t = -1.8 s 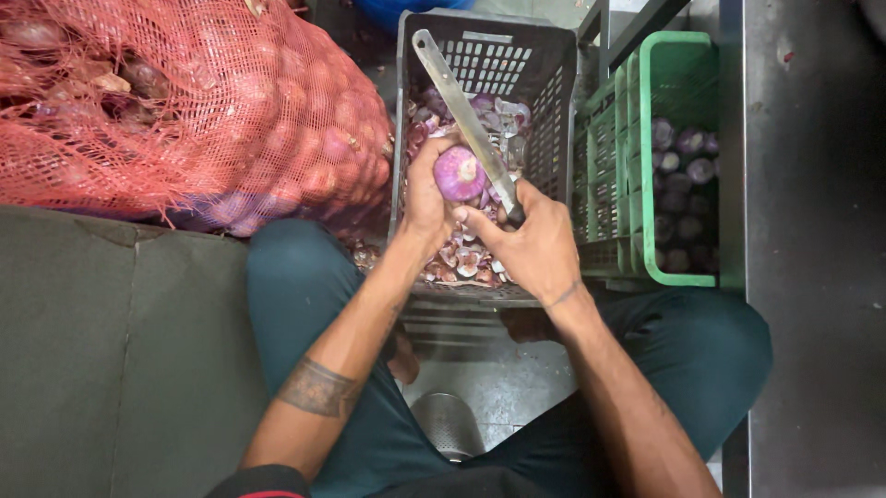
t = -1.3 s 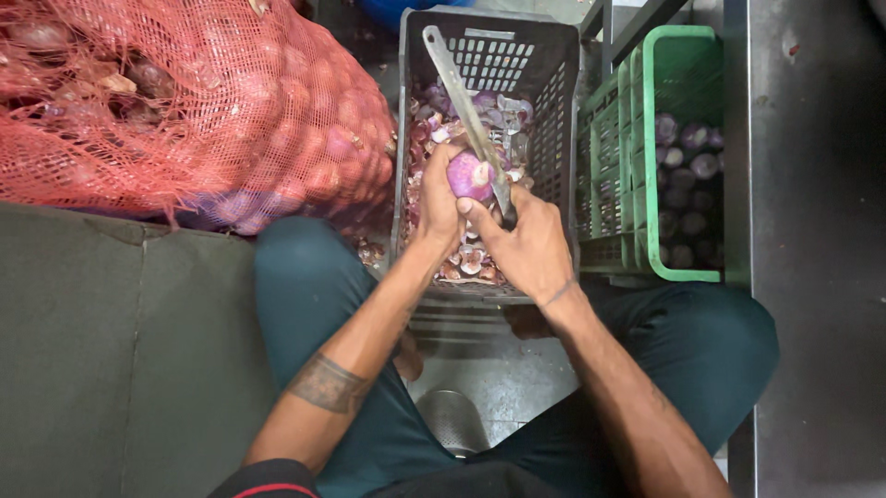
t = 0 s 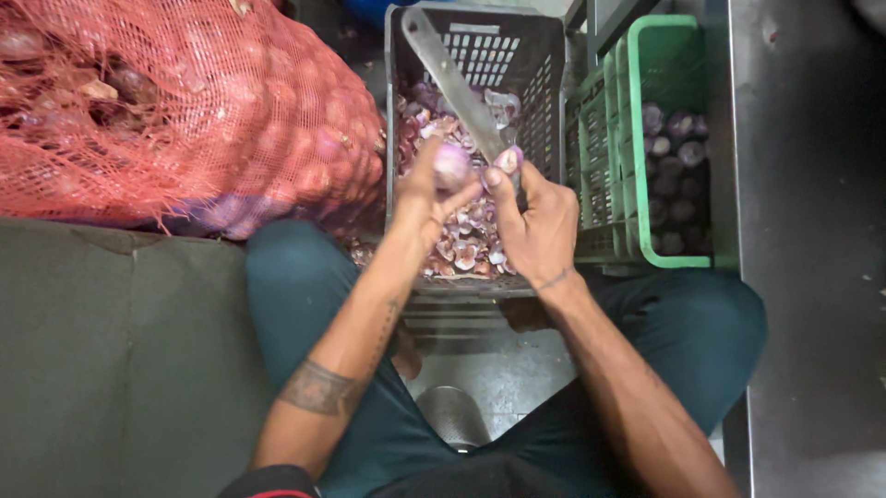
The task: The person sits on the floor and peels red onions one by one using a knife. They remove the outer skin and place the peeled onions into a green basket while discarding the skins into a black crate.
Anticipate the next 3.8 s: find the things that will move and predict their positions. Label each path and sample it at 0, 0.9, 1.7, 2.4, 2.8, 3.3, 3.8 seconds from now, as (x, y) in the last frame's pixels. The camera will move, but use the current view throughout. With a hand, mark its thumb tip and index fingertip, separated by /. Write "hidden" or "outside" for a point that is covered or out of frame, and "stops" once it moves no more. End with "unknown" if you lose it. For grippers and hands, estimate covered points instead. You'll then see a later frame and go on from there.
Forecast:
long knife with black handle: (473, 113) (473, 118) (465, 133) hidden hidden (458, 212) (469, 203)
red onion: (451, 166) (474, 176) (479, 181) (540, 128) hidden hidden hidden
left hand: (438, 135)/(458, 146) (459, 147)/(479, 161) (465, 166)/(471, 170) (539, 105)/(538, 94) (504, 54)/(498, 26) (82, 5)/outside (183, 5)/outside
right hand: (504, 168)/(505, 174) (465, 204)/(487, 184) (477, 186)/(485, 215) (480, 225)/(506, 202) (492, 231)/(518, 214) (471, 255)/(501, 245) (478, 249)/(513, 232)

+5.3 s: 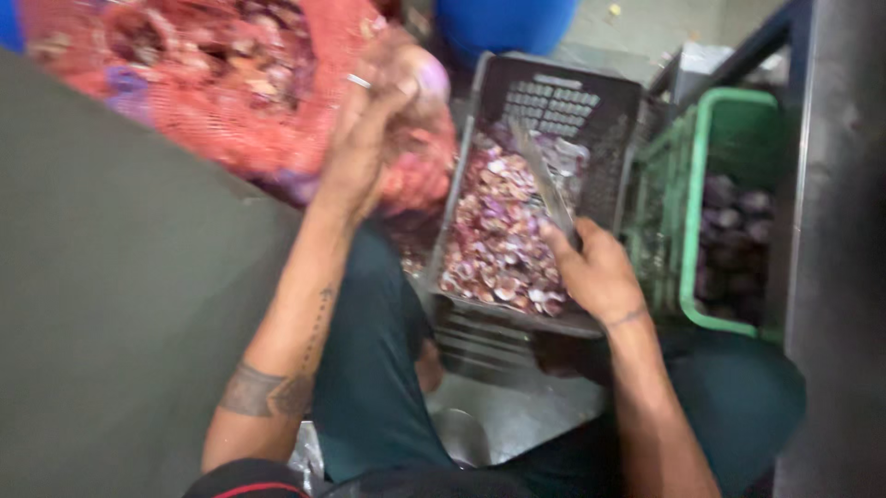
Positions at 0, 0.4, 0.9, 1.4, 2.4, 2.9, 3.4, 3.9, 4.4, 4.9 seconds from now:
long knife with black handle: (545, 187) (552, 164) (540, 160) (528, 160) (550, 144) (565, 153) (535, 161) (529, 161) (527, 156) (554, 144)
red onion: (421, 80) (502, 187) (519, 207) (518, 208) (533, 199) (517, 198) (521, 204) (522, 205) (533, 209) (521, 178)
left hand: (400, 90)/(391, 74) (498, 151)/(522, 185) (513, 176)/(534, 191) (506, 177)/(530, 191) (524, 170)/(538, 192) (504, 168)/(531, 197) (509, 174)/(532, 189) (507, 179)/(525, 188) (522, 181)/(554, 194) (502, 153)/(526, 163)
right hand: (544, 228)/(557, 232) (572, 220)/(550, 230) (512, 232)/(533, 229) (513, 228)/(526, 228) (563, 192)/(553, 242) (550, 208)/(571, 221) (511, 230)/(546, 220) (520, 228)/(537, 230) (540, 206)/(533, 232) (575, 204)/(575, 208)

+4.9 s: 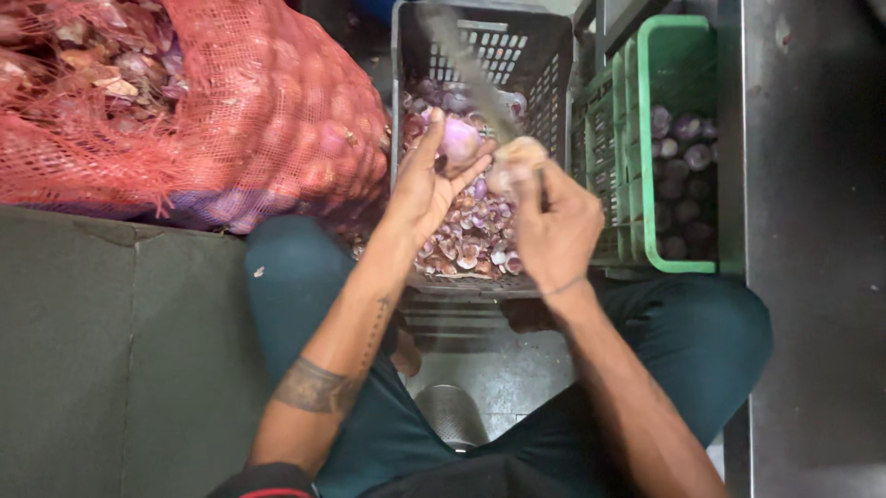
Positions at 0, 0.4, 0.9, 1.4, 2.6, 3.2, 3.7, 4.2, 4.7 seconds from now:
long knife with black handle: (487, 100) (534, 85) (541, 98) (470, 184) (453, 190) (482, 146) (560, 107) (538, 88) (533, 90)
red onion: (460, 141) (479, 154) (506, 166) (694, 189) hidden hidden hidden hidden hidden
red onion: hidden hidden hidden hidden hidden (243, 10) (520, 162) (504, 152) (480, 162)
left hand: (433, 116)/(462, 123) (468, 141)/(469, 119) (518, 198)/(507, 134) (690, 199)/(665, 94) (205, 71)/(202, 59) (289, 32)/outside (488, 169)/(498, 131) (492, 172)/(492, 134) (476, 156)/(486, 132)
right hand: (521, 166)/(522, 169) (521, 156)/(516, 147) (517, 164)/(520, 147) (481, 220)/(492, 214) (468, 233)/(486, 217) (482, 196)/(488, 196) (527, 150)/(531, 143) (503, 167)/(513, 139) (498, 169)/(505, 163)

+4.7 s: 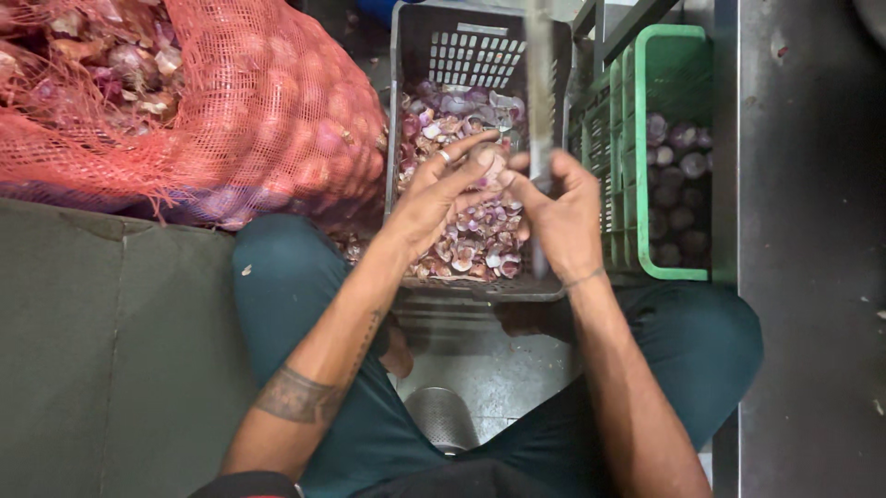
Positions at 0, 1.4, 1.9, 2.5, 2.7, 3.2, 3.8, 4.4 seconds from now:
long knife with black handle: (541, 97) (536, 100) (552, 120) (513, 101) (508, 102) (499, 103) (503, 100) (544, 87)
red onion: (486, 166) (487, 160) (451, 142) (484, 152) (493, 158) (490, 161) (493, 160) (484, 136)
left hand: (482, 160)/(493, 136) (498, 194)/(494, 126) (459, 154)/(436, 113) (472, 167)/(489, 113) (479, 177)/(498, 123) (480, 179)/(495, 127) (499, 184)/(497, 132) (475, 160)/(461, 119)
right hand: (504, 174)/(511, 168) (511, 172)/(509, 175) (528, 176)/(535, 185) (494, 194)/(524, 196) (486, 196)/(504, 178) (485, 194)/(497, 182) (521, 157)/(513, 219) (507, 174)/(527, 167)

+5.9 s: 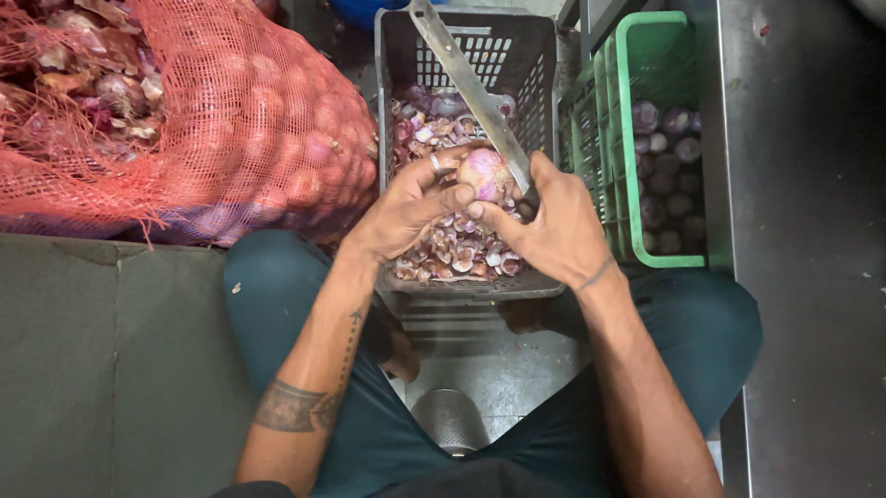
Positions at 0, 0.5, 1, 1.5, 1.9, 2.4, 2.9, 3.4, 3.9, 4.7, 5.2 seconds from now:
long knife with black handle: (479, 104) (471, 102) (462, 99) (477, 97) (438, 117) (497, 94) (491, 91) (508, 82) (496, 78) (506, 89) (512, 98)
red onion: (483, 174) (481, 165) (475, 156) (475, 157) (435, 149) (444, 142) (466, 148) (482, 153) (480, 147) (463, 144) (483, 171)
left hand: (468, 192)/(493, 151) (468, 184)/(485, 157) (466, 178)/(466, 128) (457, 155)/(468, 128) (413, 127)/(428, 135) (418, 131)/(442, 128) (437, 146)/(466, 139) (456, 171)/(467, 130) (462, 166)/(458, 125) (468, 172)/(449, 122) (490, 192)/(468, 149)
right hand: (477, 212)/(525, 197) (476, 196)/(500, 194) (484, 174)/(499, 215) (500, 160)/(514, 198) (477, 180)/(488, 194) (511, 150)/(529, 180) (496, 166)/(504, 198) (527, 151)/(510, 203) (524, 152)/(520, 216) (515, 161)/(505, 190) (512, 193)/(497, 163)

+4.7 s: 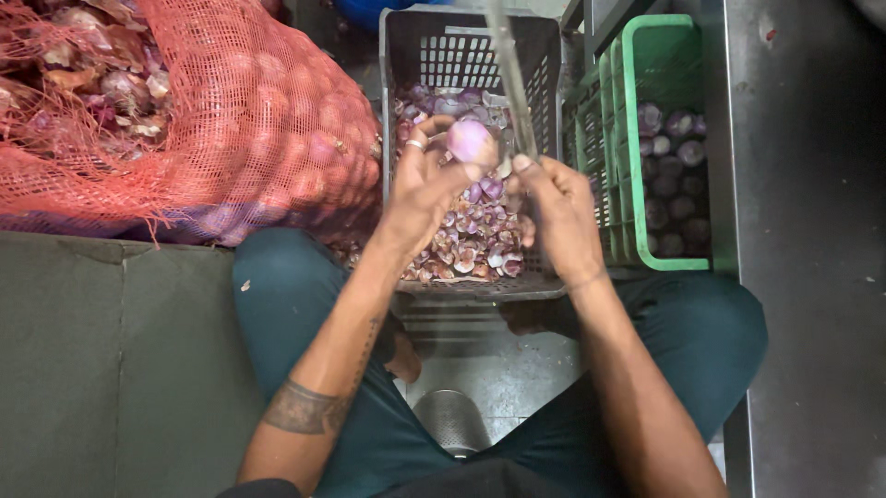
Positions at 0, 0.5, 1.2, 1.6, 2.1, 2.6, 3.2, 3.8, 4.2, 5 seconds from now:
long knife with black handle: (515, 90) (521, 99) (468, 125) (459, 144) (485, 127) (465, 145) (469, 162) (524, 106) (535, 87) (558, 94)
red onion: (471, 144) (491, 171) (478, 179) (480, 186) (457, 162) (479, 188) (479, 177) (439, 143) (475, 155) (489, 164)
left hand: (476, 172)/(457, 122) (498, 193)/(476, 149) (463, 154)/(481, 145) (459, 158)/(485, 160) (439, 142)/(458, 145) (468, 169)/(481, 166) (454, 155)/(485, 166) (408, 129)/(454, 148) (472, 158)/(472, 140) (505, 188)/(495, 130)
right hand: (523, 162)/(512, 191) (519, 193)/(504, 163) (499, 193)/(523, 204) (500, 191)/(514, 205) (529, 163)/(549, 198) (493, 199)/(527, 204) (511, 195)/(544, 216) (563, 163)/(570, 213) (521, 168)/(532, 184) (548, 166)/(551, 171)

